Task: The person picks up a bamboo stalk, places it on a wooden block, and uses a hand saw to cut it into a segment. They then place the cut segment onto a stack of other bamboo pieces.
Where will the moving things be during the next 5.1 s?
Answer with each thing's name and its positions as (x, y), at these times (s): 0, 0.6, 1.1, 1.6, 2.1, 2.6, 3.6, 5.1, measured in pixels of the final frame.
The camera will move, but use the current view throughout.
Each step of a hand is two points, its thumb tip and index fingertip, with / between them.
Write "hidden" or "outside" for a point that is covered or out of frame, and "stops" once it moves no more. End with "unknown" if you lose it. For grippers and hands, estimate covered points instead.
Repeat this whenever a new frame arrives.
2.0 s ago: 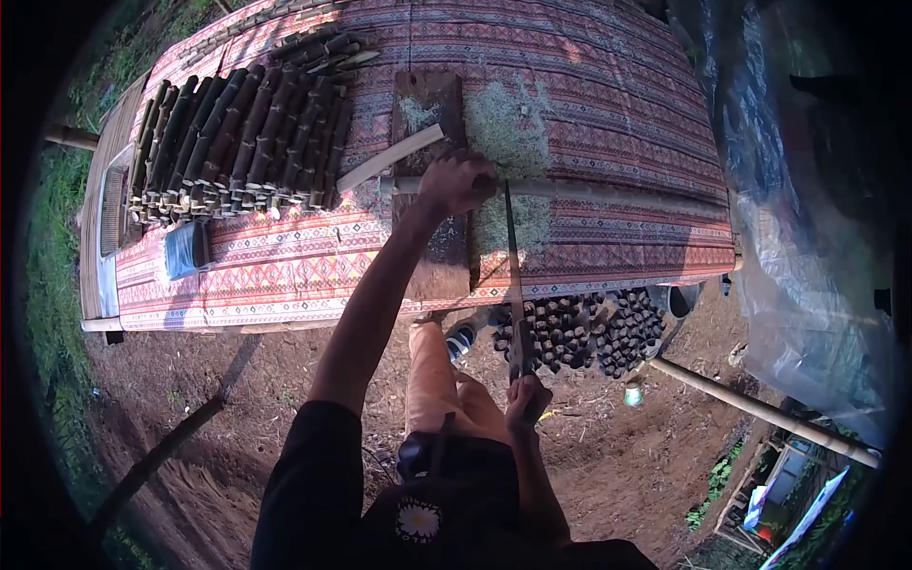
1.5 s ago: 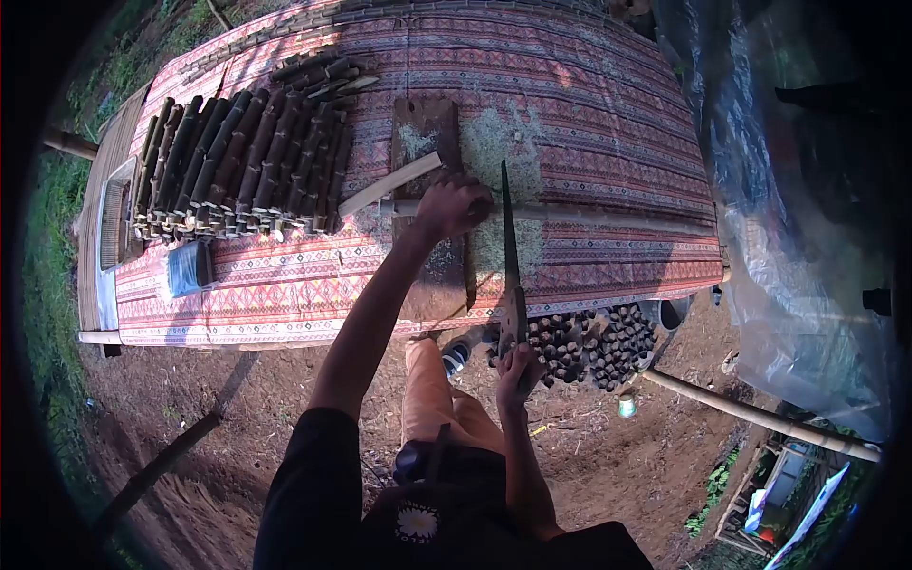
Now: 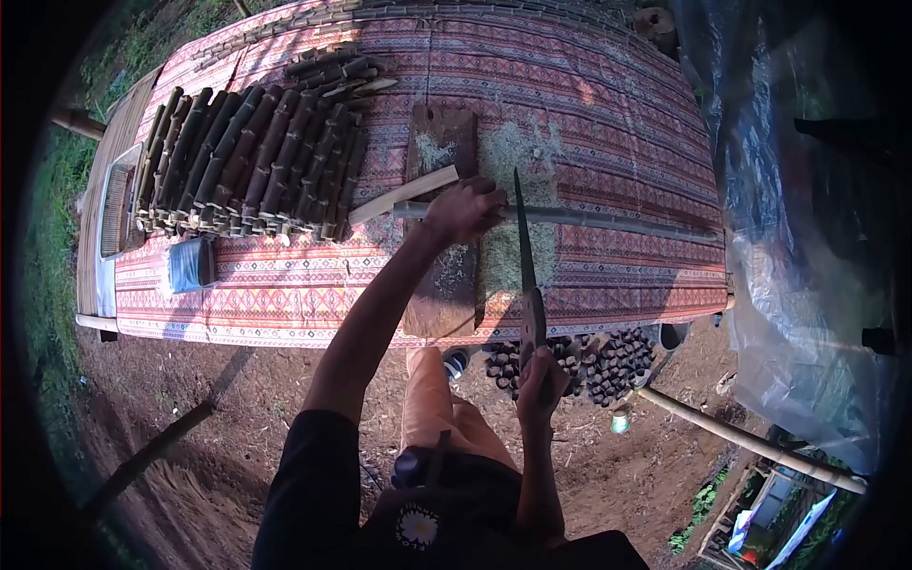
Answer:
hand saw with black handle: (530, 282) (531, 259) (529, 260) (525, 265) (525, 282) (523, 292) (513, 271) (540, 135)
long bamboo stalk: (567, 217) (568, 217) (568, 215) (568, 217) (566, 215) (566, 218) (629, 216) (629, 216)
short bamboo segment: hidden hidden hidden hidden hidden hidden (449, 207) (394, 142)
left hand: (498, 222)/(499, 203) (499, 219)/(499, 200) (496, 220)/(499, 199) (500, 221)/(501, 204) (501, 221)/(500, 204) (502, 222)/(500, 206) (497, 200)/(490, 187) (423, 156)/(403, 141)
right hand: (539, 348)/(528, 374) (545, 315)/(532, 345) (540, 321)/(528, 350) (533, 324)/(521, 350) (531, 351)/(518, 368) (527, 351)/(517, 362) (517, 335)/(507, 355) (520, 211)/(523, 176)

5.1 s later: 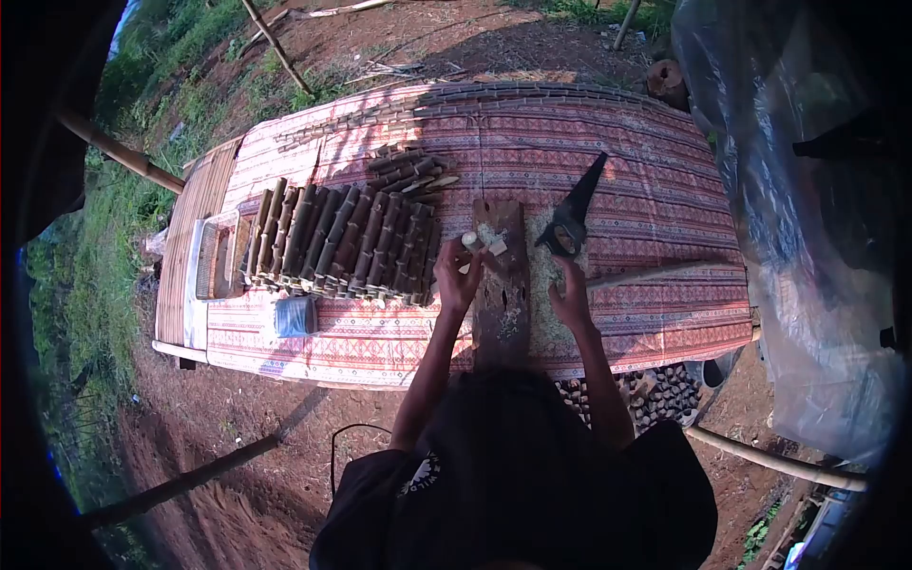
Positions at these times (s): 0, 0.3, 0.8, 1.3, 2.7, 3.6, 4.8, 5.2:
long bamboo stalk: (658, 271) (658, 271) (658, 271) (658, 271) (658, 271) (650, 277) (583, 281) (590, 284)
short bamboo segment: (467, 247) (495, 280) (518, 261) (489, 212) (258, 228) stops
flat pale measuring strip: (480, 256) (480, 256) (473, 264) (474, 259) (448, 281) (448, 281) (449, 285) (482, 265)
left hand: (485, 250)/(471, 240) (502, 276)/(491, 260) (466, 278)/(457, 266) (456, 293)/(455, 277) (275, 238)/(267, 230) (398, 267)/(394, 256) (456, 308)/(442, 292) (481, 302)/(475, 282)
right hand: (556, 281)/(555, 256) (513, 294)/(516, 270) (531, 272)/(529, 254) (496, 229)/(501, 212) (493, 284)/(489, 281) (556, 277)/(555, 266) (520, 303)/(509, 288) (504, 290)/(504, 275)

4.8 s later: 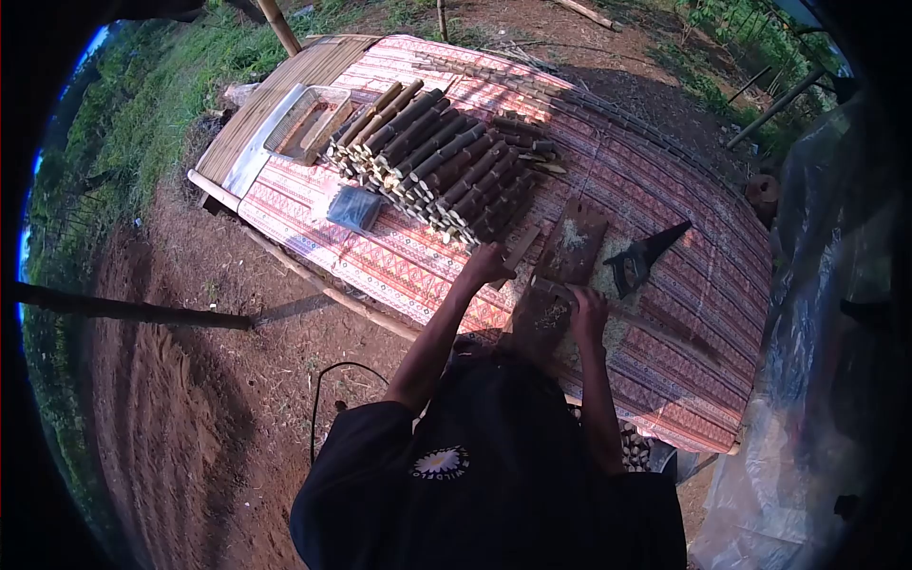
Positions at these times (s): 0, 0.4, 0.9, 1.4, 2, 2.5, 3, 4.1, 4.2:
long bamboo stalk: (627, 316) (635, 320) (633, 318) (630, 317) (631, 317) (634, 317) (639, 319) (646, 318) (651, 319)
flat pale measuring strip: (517, 255) (564, 249) (569, 275) (560, 289) (562, 289) (568, 289) (579, 295) (585, 298) (587, 297)
left hand: (513, 278)/(506, 259) (547, 280)/(550, 261) (544, 276)/(538, 251) (535, 291)/(536, 268) (536, 289)/(539, 272) (558, 295)/(569, 282) (560, 294)/(571, 286) (586, 305)/(591, 300) (587, 306)/(595, 299)
right hand: (572, 304)/(570, 285) (570, 281)/(575, 270) (582, 288)/(585, 277) (573, 306)/(572, 283) (575, 305)/(574, 282) (576, 306)/(576, 283) (597, 313)/(601, 298) (613, 276)/(630, 260) (620, 269)/(639, 260)

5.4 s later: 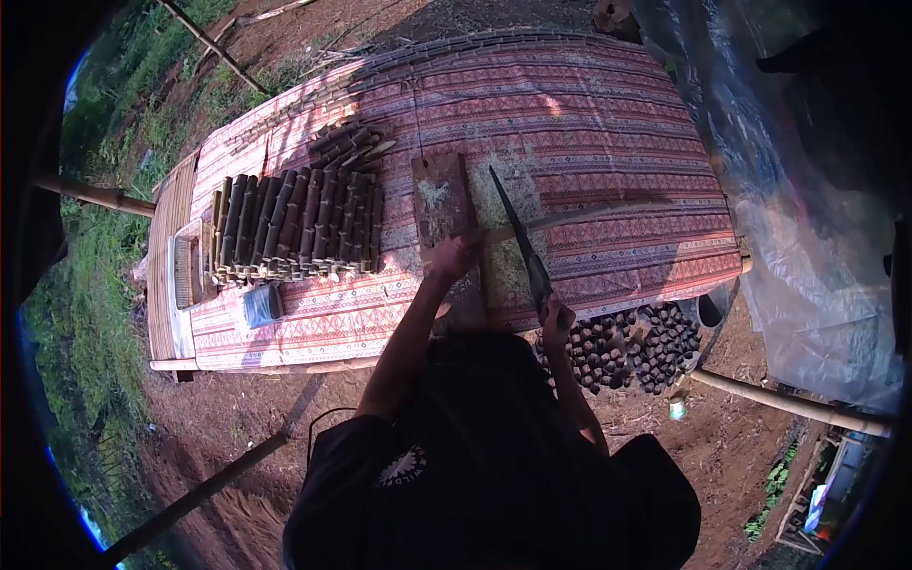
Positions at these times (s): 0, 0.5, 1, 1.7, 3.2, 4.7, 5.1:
hand saw with black handle: (530, 256) (527, 256) (523, 250) (540, 303) (550, 322) (515, 250) (536, 297)
long bamboo stalk: (553, 221) (544, 223) (547, 218) (536, 222) (529, 225) stops
flat pale measuring strip: (477, 241) (409, 223) stops
left hand: (479, 248)/(486, 233) (424, 219)/(427, 208) (499, 242)/(501, 229) stops
right hand: (554, 293)/(549, 318) (552, 292)/(546, 317) (542, 291)/(539, 315) (567, 357)/(563, 381) (581, 384)/(577, 406) (532, 289)/(535, 312) (562, 352)/(560, 376)

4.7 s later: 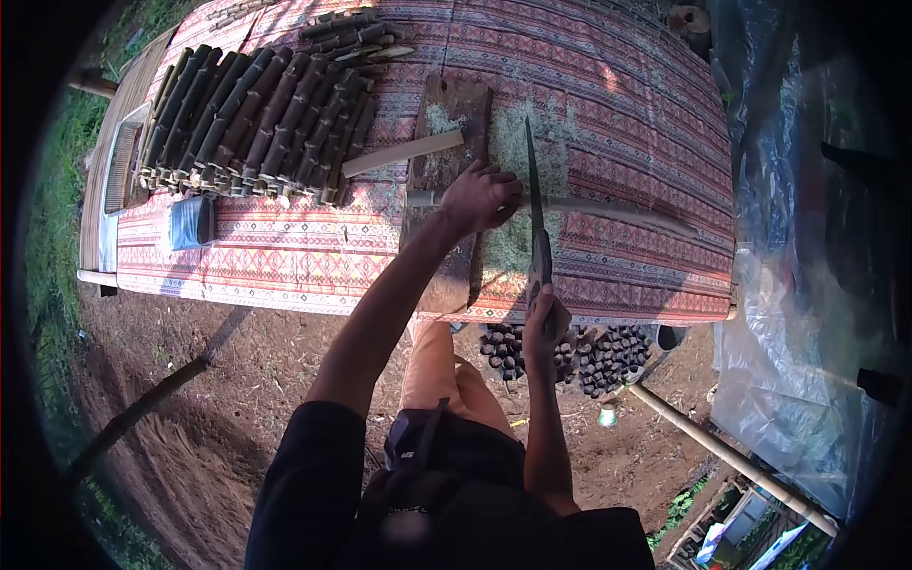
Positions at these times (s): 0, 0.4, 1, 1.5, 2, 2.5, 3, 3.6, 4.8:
hand saw with black handle: (539, 231) (545, 297) (541, 281) (537, 296) (573, 241) (540, 249) (540, 258) (540, 263) (537, 300)
right hand: (544, 286)/(537, 313) (558, 370)/(544, 394) (552, 352)/(539, 377) (542, 361)/(530, 385) (570, 317)/(548, 342) (547, 315)/(531, 339) (545, 324)/(532, 347) (547, 326)/(534, 353) (542, 372)/(531, 395)

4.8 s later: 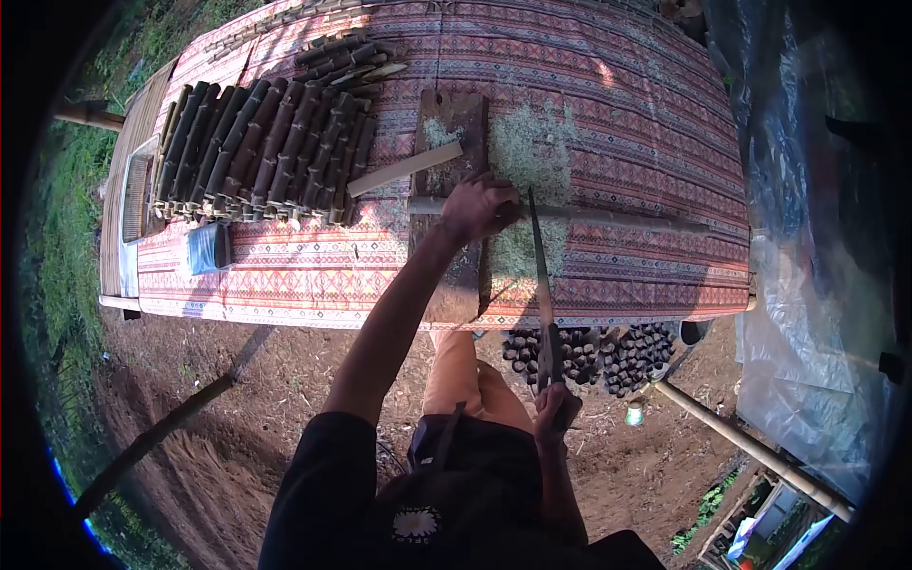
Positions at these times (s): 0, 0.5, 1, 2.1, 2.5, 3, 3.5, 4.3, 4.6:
hand saw with black handle: (546, 305) (541, 310) (539, 301) (537, 249) (539, 251) (538, 267) (536, 264) (534, 260) (536, 220)
long bamboo stalk: (561, 212) (564, 214) (566, 216) (555, 201) (553, 200) (552, 200) (550, 200) (554, 195) (553, 191)
left hand: (519, 215)/(514, 205) (521, 219)/(514, 207) (518, 216)/(513, 204) (512, 205)/(511, 193) (510, 205)/(508, 191) (508, 207)/(511, 196) (506, 206)/(511, 196) (508, 200)/(509, 186) (505, 194)/(506, 181)
right hand: (552, 377)/(544, 400) (544, 384)/(530, 399) (540, 368)/(527, 384) (539, 316)/(527, 335) (544, 319)/(534, 346) (546, 330)/(534, 357) (541, 335)/(529, 361) (538, 316)/(527, 340) (540, 283)/(531, 312)

